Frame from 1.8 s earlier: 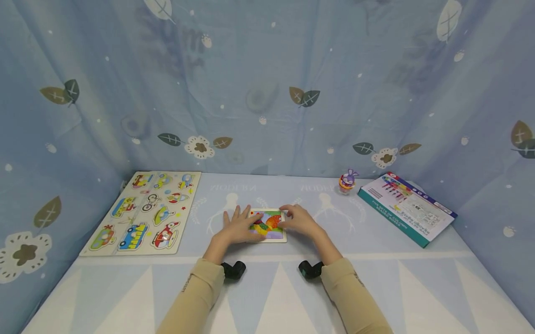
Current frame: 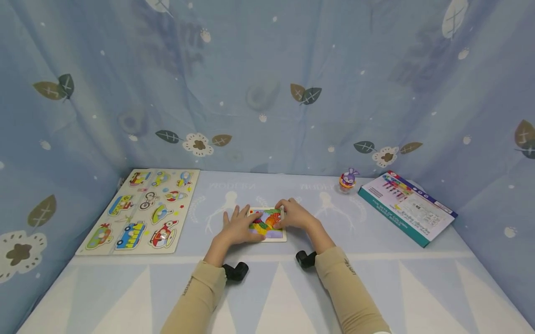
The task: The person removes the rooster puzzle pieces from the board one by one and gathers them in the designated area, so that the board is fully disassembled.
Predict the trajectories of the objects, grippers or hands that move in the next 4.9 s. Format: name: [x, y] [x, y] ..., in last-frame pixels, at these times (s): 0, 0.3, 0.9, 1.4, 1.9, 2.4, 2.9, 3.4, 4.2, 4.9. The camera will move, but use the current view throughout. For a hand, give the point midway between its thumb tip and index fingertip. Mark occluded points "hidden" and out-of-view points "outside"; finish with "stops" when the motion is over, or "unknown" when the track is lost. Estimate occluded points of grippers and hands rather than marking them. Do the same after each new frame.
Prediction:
green and orange puzzle piece: [277, 212] [277, 212] [283, 209] [297, 208] [307, 206] [317, 206] [327, 203] [332, 203] [342, 207] [347, 208]
right hand: [272, 219] [273, 216] [280, 209] [294, 206] [305, 205] [316, 204] [326, 203] [333, 202] [344, 205] [349, 207]

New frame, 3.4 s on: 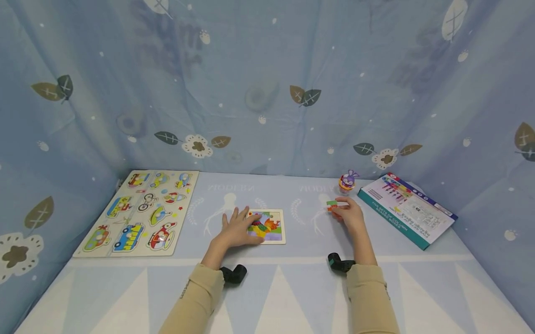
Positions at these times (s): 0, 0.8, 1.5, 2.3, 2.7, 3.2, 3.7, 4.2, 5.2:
green and orange puzzle piece: [332, 205] [342, 208] [346, 210] [349, 213] stops
right hand: [333, 204] [344, 206] [349, 209] [350, 208] [340, 200] [325, 199] [312, 200] [303, 201] [275, 211]

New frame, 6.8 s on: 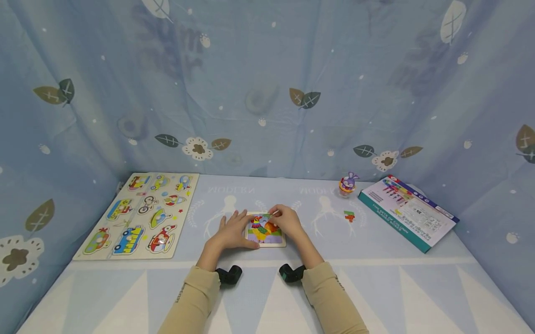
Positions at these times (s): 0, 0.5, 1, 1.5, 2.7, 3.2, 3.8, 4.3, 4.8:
light blue and green puzzle piece: [265, 218] [265, 218] [265, 217] [266, 215] [301, 211] [314, 210] [326, 210] [333, 213] [336, 214]
right hand: [266, 217] [266, 217] [265, 216] [268, 214] [303, 207] [316, 207] [330, 208] [337, 211] [342, 213]

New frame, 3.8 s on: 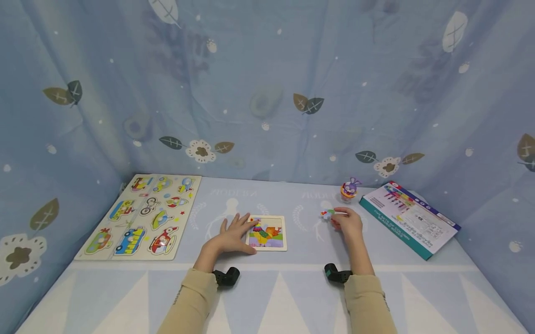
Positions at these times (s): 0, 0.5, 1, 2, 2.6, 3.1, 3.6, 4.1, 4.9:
light blue and green puzzle piece: [328, 214] [335, 218] [338, 218] [337, 219] hidden hidden hidden [339, 220] [339, 220]
right hand: [332, 213] [339, 216] [344, 218] [345, 216] [334, 211] [324, 210] [313, 209] [300, 210] [278, 213]

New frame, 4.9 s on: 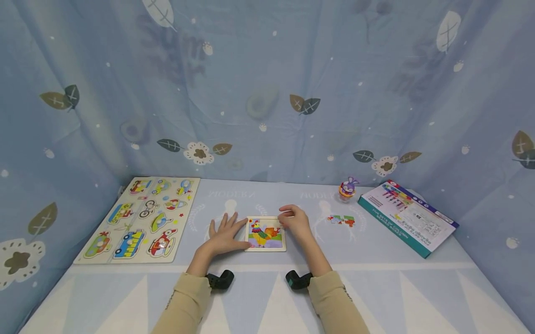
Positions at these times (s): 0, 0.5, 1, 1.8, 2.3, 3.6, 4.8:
rooster head puzzle piece: [255, 224] [255, 224] [255, 224] [260, 220] [273, 214] [303, 214] [319, 219]
right hand: [277, 214] [265, 221] [255, 229] [260, 224] [273, 214] [304, 212] [324, 215]

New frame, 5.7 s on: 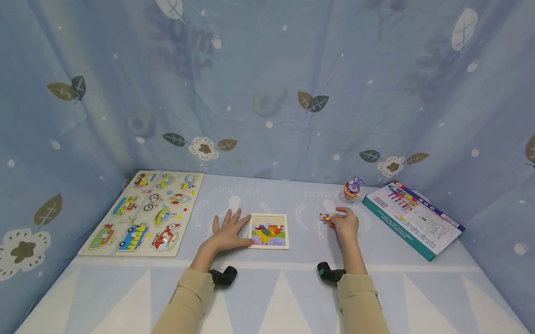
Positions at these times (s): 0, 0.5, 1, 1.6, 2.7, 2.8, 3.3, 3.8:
right hand: [332, 214] [331, 214] [308, 212] [288, 219] [281, 230] [281, 229] [285, 223] [283, 228]

